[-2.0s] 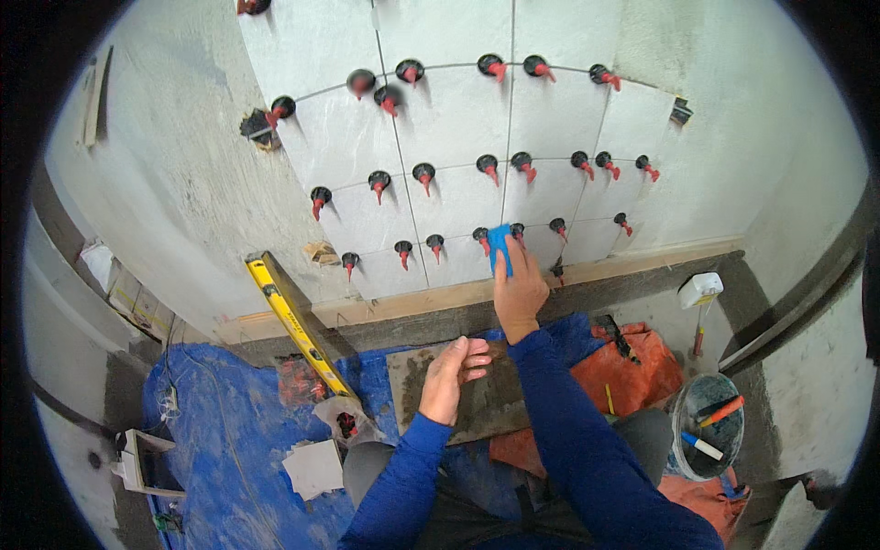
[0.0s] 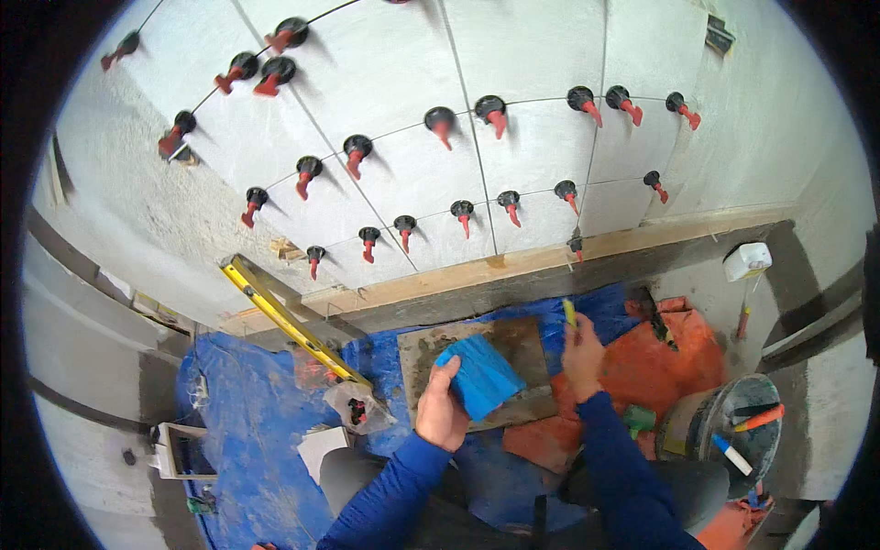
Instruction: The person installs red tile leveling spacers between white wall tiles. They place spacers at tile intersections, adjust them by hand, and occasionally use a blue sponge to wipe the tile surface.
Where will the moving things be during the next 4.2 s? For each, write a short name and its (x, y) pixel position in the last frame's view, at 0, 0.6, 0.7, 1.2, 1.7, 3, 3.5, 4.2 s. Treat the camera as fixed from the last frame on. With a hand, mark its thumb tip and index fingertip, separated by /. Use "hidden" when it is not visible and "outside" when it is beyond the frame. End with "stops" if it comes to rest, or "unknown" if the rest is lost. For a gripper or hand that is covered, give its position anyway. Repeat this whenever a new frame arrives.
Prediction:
blue sponge: (481, 377) (400, 376) (399, 377) (399, 378) (407, 375) (409, 372) (418, 371) (492, 266)
yellow utility knife: (569, 315) (479, 214) (482, 216) (482, 216) (486, 209) (496, 234) (494, 226) (585, 303)
left hand: (454, 362)/(467, 350) (356, 366)/(391, 345) (354, 366)/(389, 345) (355, 367)/(389, 346) (363, 363)/(398, 343) (365, 360)/(400, 341) (374, 359)/(409, 340) (492, 256)/(480, 245)
right hand: (582, 336)/(590, 326) (499, 228)/(502, 201) (503, 227)/(505, 201) (498, 233)/(501, 223) (498, 212)/(506, 206) (504, 243)/(510, 243) (501, 237)/(508, 240) (586, 309)/(594, 311)

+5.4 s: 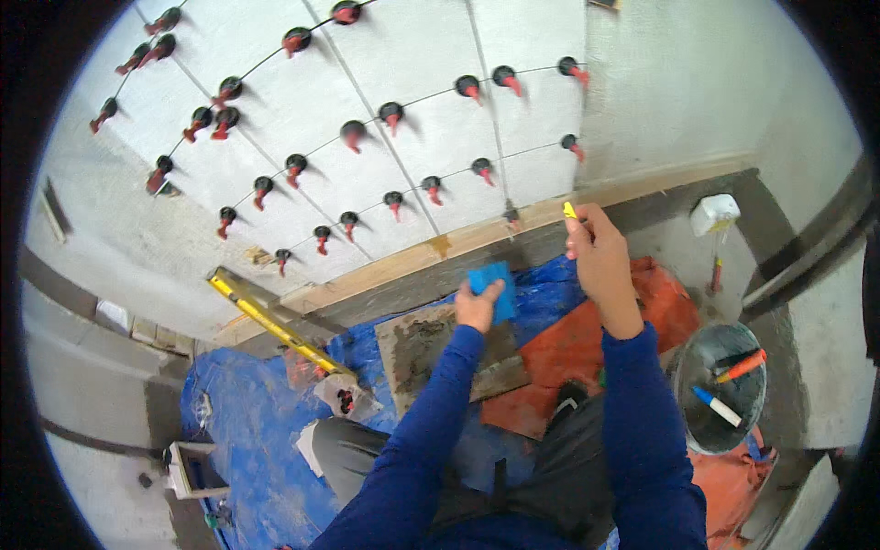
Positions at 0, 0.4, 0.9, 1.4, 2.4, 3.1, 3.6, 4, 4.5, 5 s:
blue sponge: (492, 290) (374, 280) (410, 304) (491, 294) (575, 221) (569, 214) stops
yellow utility knife: (569, 213) (544, 218) (535, 229) (546, 233) (595, 210) stops
red and black tile leveling spacer: (512, 217) (512, 217) (512, 217) (512, 217) (507, 215) (503, 214) (504, 212) (502, 214) (501, 209) (501, 195)
left hand: (495, 281)/(482, 279) (366, 272)/(359, 270) (404, 291)/(394, 301) (483, 282)/(482, 276) (504, 213)/(513, 221) (506, 215)/(508, 221) (508, 215)/(513, 223) (491, 215)/(509, 213) (497, 209)/(506, 209) (496, 199)/(507, 196)
right hand: (572, 223)/(571, 217) (541, 224)/(548, 224) (534, 232)/(542, 228) (527, 248)/(535, 233) (563, 221)/(592, 205) (564, 218)/(594, 203) stops

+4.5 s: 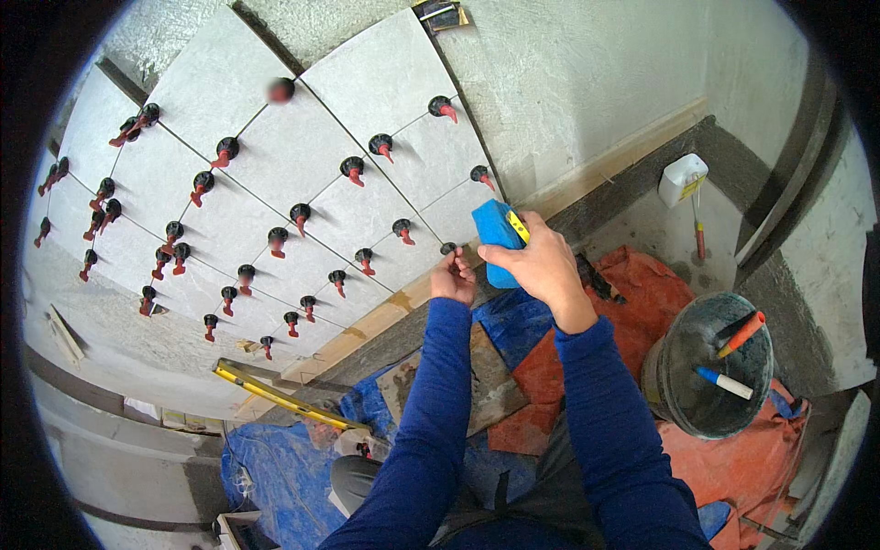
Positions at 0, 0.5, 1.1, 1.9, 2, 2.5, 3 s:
blue sponge: (498, 242) (498, 243) (468, 291) (434, 346) (425, 365) (392, 375) (394, 379)
yellow utility knife: (518, 227) (519, 227) (497, 248) (470, 274) (489, 239) (476, 227) (475, 224)
left hand: (449, 250)/(457, 248) (440, 243)/(450, 237) (443, 239)/(451, 236) (413, 326)/(440, 318) (406, 344)/(427, 338) (366, 360)/(392, 349) (373, 365)/(393, 356)

